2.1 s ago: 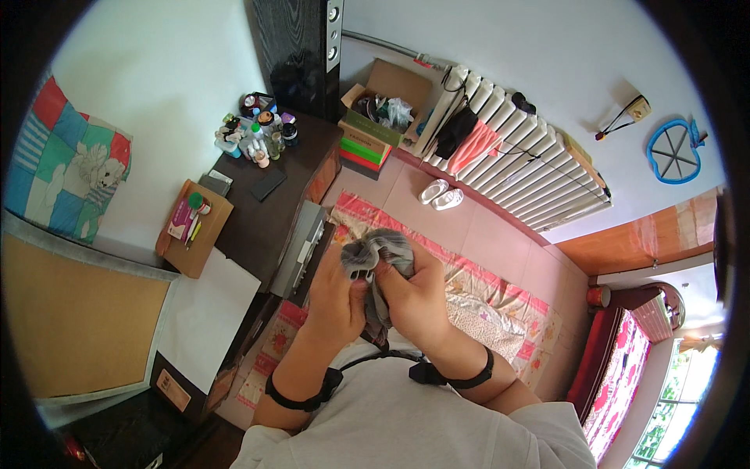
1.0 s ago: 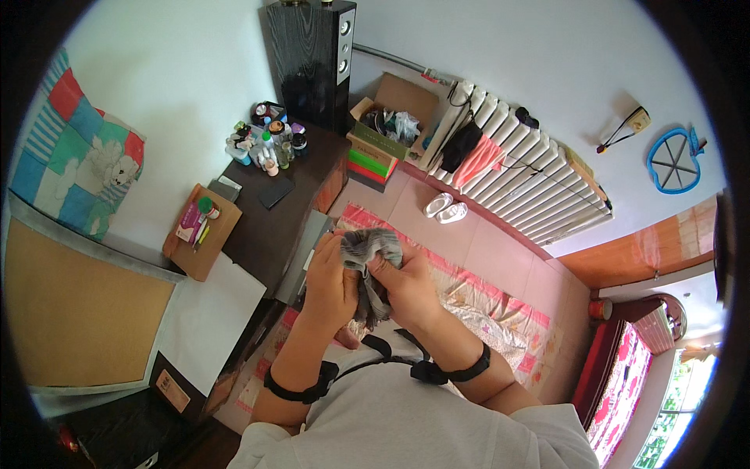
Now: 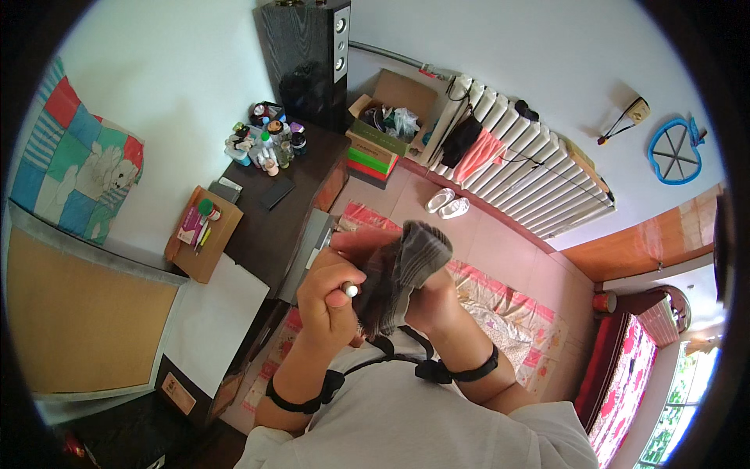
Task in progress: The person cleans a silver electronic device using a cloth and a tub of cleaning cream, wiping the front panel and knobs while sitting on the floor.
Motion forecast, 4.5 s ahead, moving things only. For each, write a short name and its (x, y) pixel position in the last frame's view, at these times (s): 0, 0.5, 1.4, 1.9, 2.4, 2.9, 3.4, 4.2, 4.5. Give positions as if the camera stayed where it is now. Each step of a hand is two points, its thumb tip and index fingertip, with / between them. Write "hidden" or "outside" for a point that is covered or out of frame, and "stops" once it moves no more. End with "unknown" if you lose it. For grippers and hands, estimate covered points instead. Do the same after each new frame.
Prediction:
gray striped cloth: (404, 267) (374, 277) (403, 273) (386, 292) (407, 283) (411, 288) (387, 288) (402, 278) (406, 268)
left hand: (341, 293)/(357, 277) (380, 294)/(364, 263) (358, 296)/(360, 274) (371, 287)/(366, 265) (347, 291)/(373, 275) (347, 298)/(377, 282) (371, 274)/(372, 274) (367, 275)/(373, 261) (384, 278)/(386, 266)
right hand: (410, 249)/(353, 233) (366, 289)/(354, 270) (423, 259)/(363, 245) (380, 305)/(362, 268) (393, 286)/(378, 266) (394, 291)/(375, 267) (387, 293)/(380, 272) (412, 277)/(400, 250) (411, 271)/(402, 246)

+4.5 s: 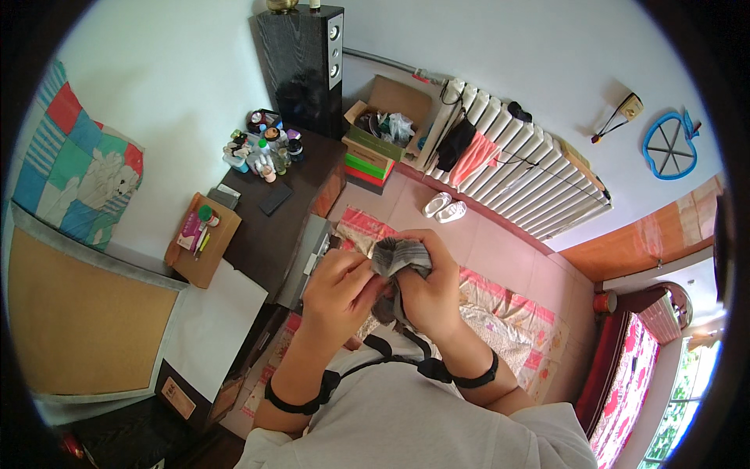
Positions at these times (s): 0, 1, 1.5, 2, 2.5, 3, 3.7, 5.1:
gray striped cloth: (396, 265) (397, 289) (396, 282) (397, 281) (397, 285) (400, 283) (377, 295) (387, 291)
small silver knob: hidden (370, 279) (380, 272) (349, 272) (331, 266) (334, 267) hidden hidden
left hand: (374, 275)/(375, 263) (369, 283)/(365, 267) (375, 280)/(374, 268) (339, 285)/(345, 265) (328, 280)/(327, 242) (322, 281)/(333, 265) (358, 287)/(359, 277) (369, 286)/(357, 273)
right hand: (401, 268)/(391, 243) (379, 281)/(364, 276) (389, 248)/(379, 269) (399, 256)/(381, 265) (395, 260)/(384, 270) (400, 263)/(384, 267) (377, 300)/(360, 265) (376, 286)/(364, 264)

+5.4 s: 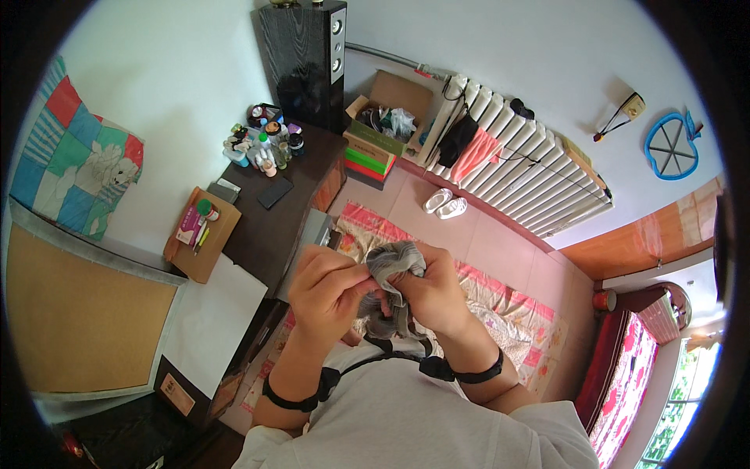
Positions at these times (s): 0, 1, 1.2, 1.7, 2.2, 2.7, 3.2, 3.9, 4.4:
gray striped cloth: (391, 277) (396, 253) (390, 259) (394, 257) (393, 262) (397, 269) (396, 262) (403, 272) (390, 254)
left hand: (377, 276)/(365, 271) (387, 267)/(374, 259) (376, 261)/(366, 253) (376, 254)/(369, 250) (371, 256)/(365, 251) (371, 259)/(363, 255) (365, 276)/(371, 263) (351, 278)/(341, 264) (356, 273)/(360, 267)
right hand: (383, 280)/(371, 272) (384, 259)/(378, 239) (380, 265)/(371, 244) (388, 254)/(379, 234) (390, 261)/(382, 240) (392, 276)/(382, 253) (385, 258)/(377, 254) (406, 277)/(378, 259) (368, 262)/(368, 247)

